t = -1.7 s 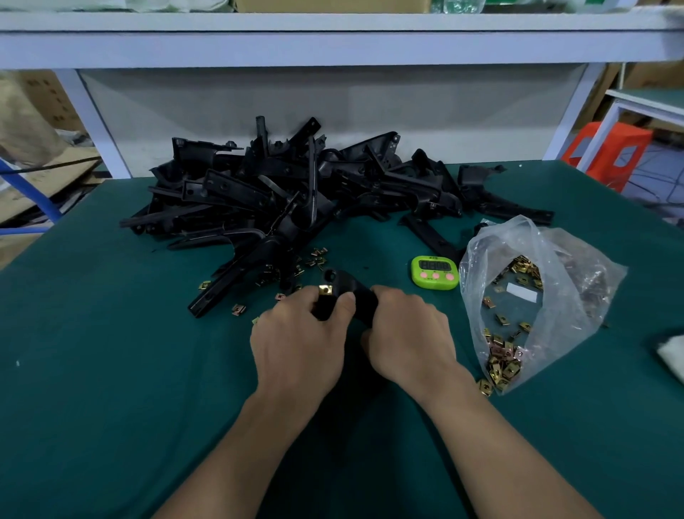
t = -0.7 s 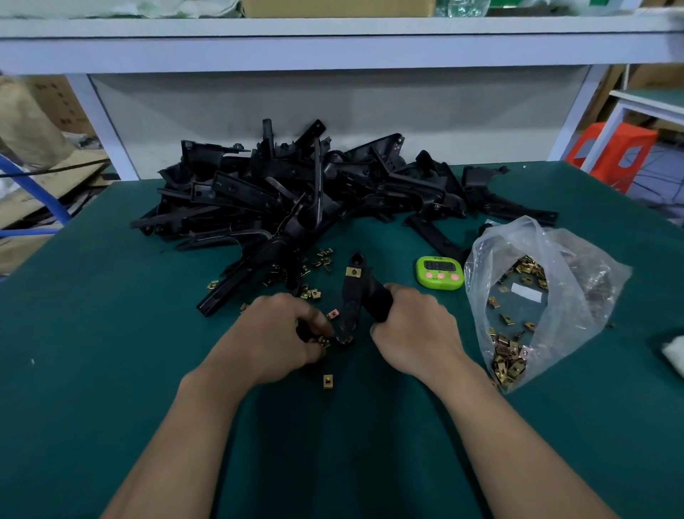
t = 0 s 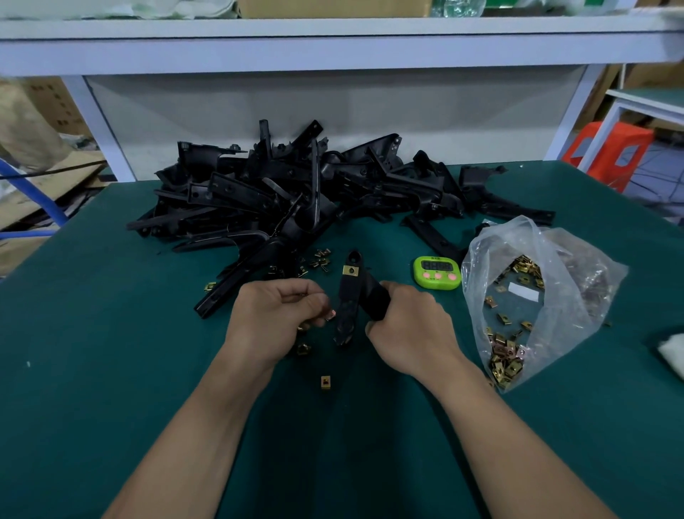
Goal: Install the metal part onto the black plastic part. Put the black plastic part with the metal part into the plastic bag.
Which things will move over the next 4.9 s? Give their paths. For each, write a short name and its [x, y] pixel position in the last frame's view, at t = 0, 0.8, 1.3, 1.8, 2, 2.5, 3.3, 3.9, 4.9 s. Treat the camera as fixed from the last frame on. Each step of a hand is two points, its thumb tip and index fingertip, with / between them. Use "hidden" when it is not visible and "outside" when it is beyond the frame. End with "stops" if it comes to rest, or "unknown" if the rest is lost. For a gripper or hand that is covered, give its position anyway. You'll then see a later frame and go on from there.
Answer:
black plastic bracket: [364, 291] [379, 278] [377, 284] [375, 287] [375, 287] [372, 292] [374, 287] [377, 285] [679, 293]
brass metal clip: [351, 271] [366, 260] [363, 270] [360, 273] [360, 274] [355, 281] [352, 277] [357, 274] [642, 199]
brass metal clip: [329, 315] [341, 291] [345, 302] [344, 309] [345, 309] [348, 317] [347, 312] [351, 308] hidden
left hand: [324, 301]/[329, 305] [334, 294]/[340, 286] [341, 303]/[347, 296] [344, 311]/[344, 302] [343, 312]/[345, 305] [342, 321]/[346, 312] [367, 304]/[344, 344] [367, 302]/[349, 343] [614, 236]/[628, 261]
right hand: [378, 325]/[373, 307] [383, 308]/[383, 289] [384, 313]/[374, 290] [383, 316]/[373, 287] [382, 319]/[378, 300] [386, 323]/[384, 306] [385, 315]/[393, 306] [387, 313]/[395, 305] outside/[642, 301]

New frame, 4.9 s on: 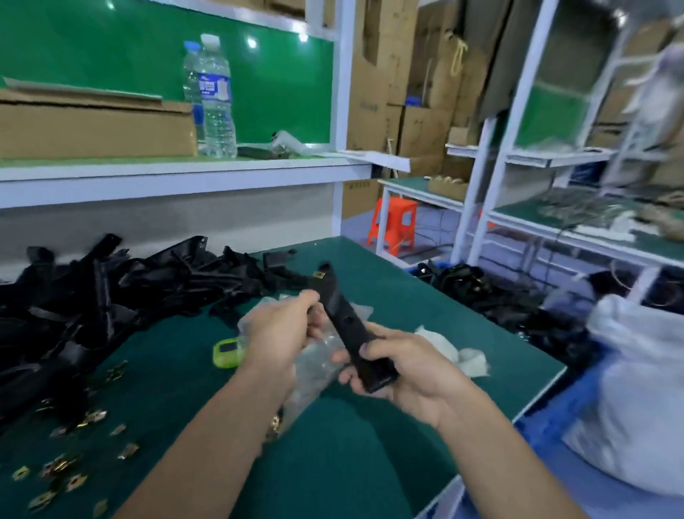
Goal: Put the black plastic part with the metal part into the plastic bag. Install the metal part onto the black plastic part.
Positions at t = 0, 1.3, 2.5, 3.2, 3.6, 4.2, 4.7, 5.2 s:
black plastic bracket: [24, 399] [24, 399] [24, 399] outside [28, 372] [112, 385] [106, 393] [174, 365]
left hand: [313, 299]/[319, 313] [387, 263]/[406, 268] [111, 420]/[126, 404] [72, 431]/[95, 420] [72, 435]/[95, 425] [88, 388]/[93, 366] [95, 390]/[90, 374] [102, 435]/[104, 408]
right hand: [357, 355]/[337, 335] [381, 284]/[370, 266] [164, 335]/[147, 297] [49, 409]/[78, 384] [70, 361]/[90, 345] [85, 404]/[62, 459] [153, 404]/[150, 352] [191, 368]/[199, 381]

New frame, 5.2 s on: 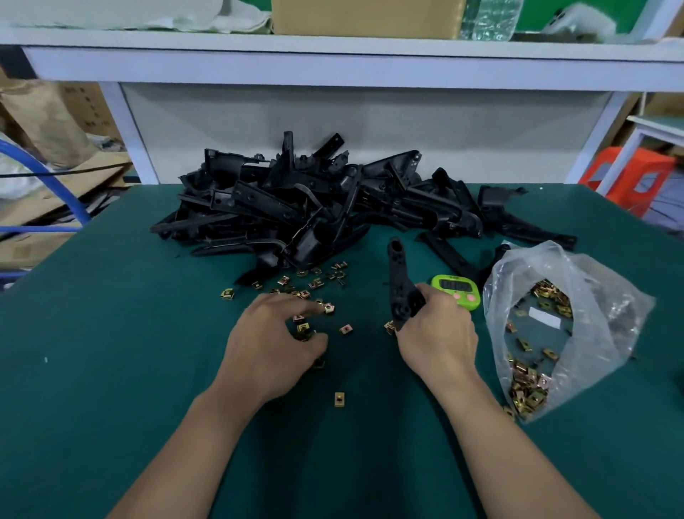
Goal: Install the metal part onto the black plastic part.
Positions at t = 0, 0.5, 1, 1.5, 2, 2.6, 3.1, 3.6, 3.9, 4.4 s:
black plastic bracket: [404, 292] [378, 309] [380, 308] [375, 312] [375, 309] [372, 317] [367, 320] [372, 320] [363, 322] [365, 326]
brass metal clip: [303, 329] [303, 329] [309, 320] [315, 311] [322, 302] [343, 304] [345, 310] [347, 315] [346, 311] [351, 301]
left hand: [320, 334]/[323, 308] [318, 334]/[323, 332] [317, 303]/[329, 299] [327, 302]/[336, 284] [318, 302]/[326, 294] [338, 308]/[349, 306] [338, 310]/[349, 321] [341, 312]/[349, 323] [351, 309]/[337, 335] [348, 289]/[343, 341]
right hand: [401, 298]/[410, 315] [382, 326]/[392, 326] [389, 319]/[391, 310] [386, 322]/[391, 319] [390, 321]/[389, 314] [391, 326]/[390, 321] [393, 333]/[383, 320] [415, 333]/[399, 325] [402, 340]/[390, 328] [382, 339]/[382, 336]

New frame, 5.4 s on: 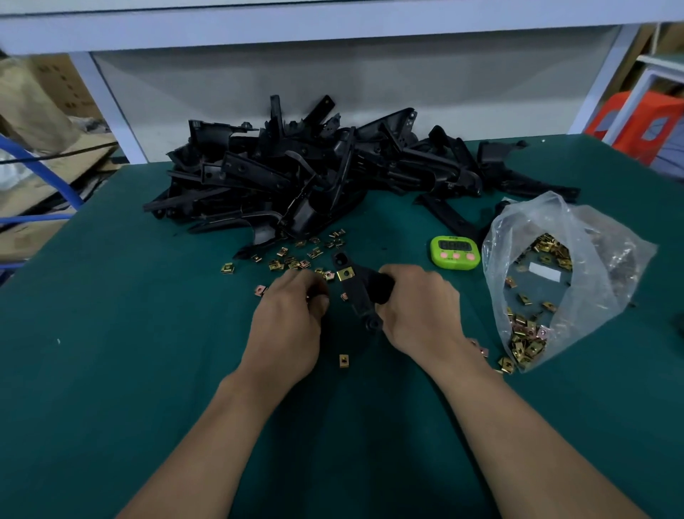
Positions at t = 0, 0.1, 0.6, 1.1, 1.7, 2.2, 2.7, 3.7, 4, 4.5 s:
black plastic bracket: [367, 289] [366, 290] [364, 288] [364, 285] [378, 267] [377, 268] [372, 267] [361, 289] [360, 290] [355, 296]
brass metal clip: [345, 274] [344, 275] [343, 269] [343, 265] [362, 249] [360, 252] [354, 252] [336, 280] stops
copper-tinted metal clip: [344, 361] [344, 361] [344, 361] [350, 358] [354, 286] [357, 298] [350, 292] [350, 312] stops
left hand: [319, 296]/[326, 294] [317, 294]/[325, 292] [333, 303]/[334, 299] [349, 364]/[355, 353] [346, 285]/[355, 283] [359, 308]/[358, 288] [351, 303]/[353, 286] [359, 329]/[351, 294] [360, 325]/[355, 291] [355, 320]/[374, 326]
right hand: [385, 302]/[384, 295] [385, 303]/[383, 296] [384, 302]/[379, 294] [380, 299]/[376, 285] [394, 282]/[397, 274] [394, 283]/[392, 273] [405, 289]/[399, 279] [400, 301]/[390, 297] [387, 302]/[376, 291] [360, 317]/[368, 316]

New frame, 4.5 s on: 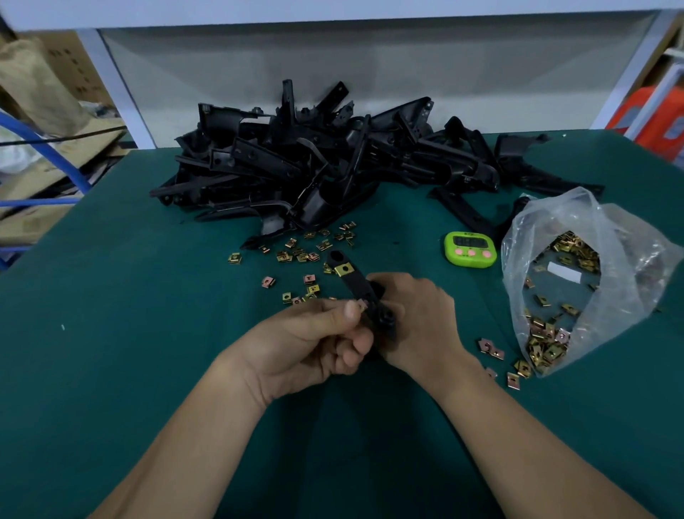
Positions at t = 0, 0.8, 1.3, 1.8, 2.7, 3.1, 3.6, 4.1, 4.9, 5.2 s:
black plastic bracket: [366, 291] [370, 282] [378, 277] [382, 273] [376, 281] [375, 283] [364, 282] [359, 280] [359, 266] [356, 268]
brass metal clip: [344, 269] [351, 255] [359, 252] [365, 249] [358, 259] [356, 263] [340, 268] [334, 265] [336, 255] [329, 258]
copper-tinted metal clip: [362, 305] [328, 411] [328, 413] [336, 373] [352, 300] [355, 300] [348, 303] [338, 300] [325, 288] [326, 290]
left hand: [370, 318]/[385, 323] [360, 290]/[391, 300] [322, 439]/[344, 404] [360, 327]/[369, 313] [352, 307]/[356, 293] [355, 305]/[358, 294] [350, 312]/[350, 307] [341, 307]/[340, 304] [353, 289]/[332, 278] [345, 285]/[337, 257]
right hand: [370, 312]/[378, 313] [379, 300]/[387, 302] [397, 292]/[400, 298] [398, 290]/[402, 296] [394, 301]/[402, 298] [401, 299]/[400, 292] [411, 296]/[397, 292] [381, 310]/[379, 269] [359, 278]/[372, 256] [355, 281]/[370, 255]

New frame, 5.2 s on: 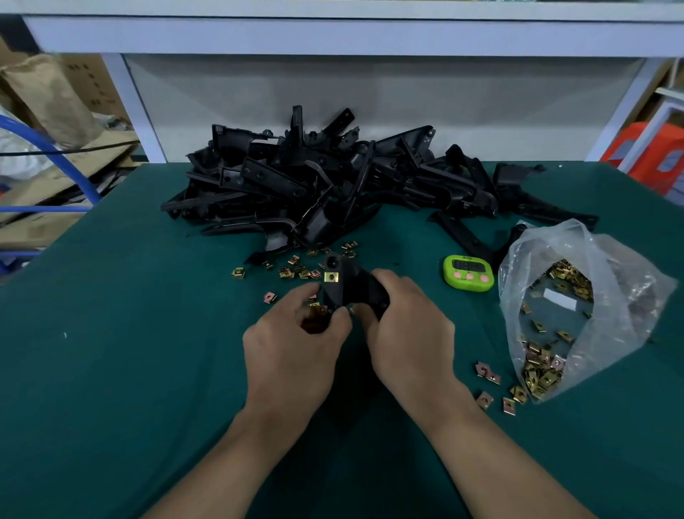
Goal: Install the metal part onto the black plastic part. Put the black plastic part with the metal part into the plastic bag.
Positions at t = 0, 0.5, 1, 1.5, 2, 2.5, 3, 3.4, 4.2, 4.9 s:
black plastic bracket: [357, 288] [356, 288] [361, 263] outside outside hidden hidden hidden hidden hidden
black plastic bracket: [325, 226] [325, 226] [325, 226] [325, 226] [325, 226] [325, 226] [325, 226] [325, 226] [377, 219] [421, 251]
brass metal clip: [331, 277] [328, 279] [319, 235] [633, 149] hidden hidden hidden hidden hidden hidden
copper-tinted metal clip: [328, 309] [328, 312] [314, 270] hidden hidden hidden hidden hidden hidden hidden
left hand: [346, 304]/[340, 277] [350, 310]/[338, 335] [329, 267]/[335, 279] [626, 188]/[611, 219] outside outside [498, 181]/[515, 173] [336, 269]/[340, 259] [323, 267]/[327, 271] [361, 304]/[360, 301]
right hand: [356, 300]/[371, 275] [357, 301]/[368, 277] [375, 302]/[390, 309] outside/[683, 263] outside outside [554, 215]/[540, 201] [371, 213]/[377, 200] [382, 236]/[381, 229] [421, 292]/[433, 281]

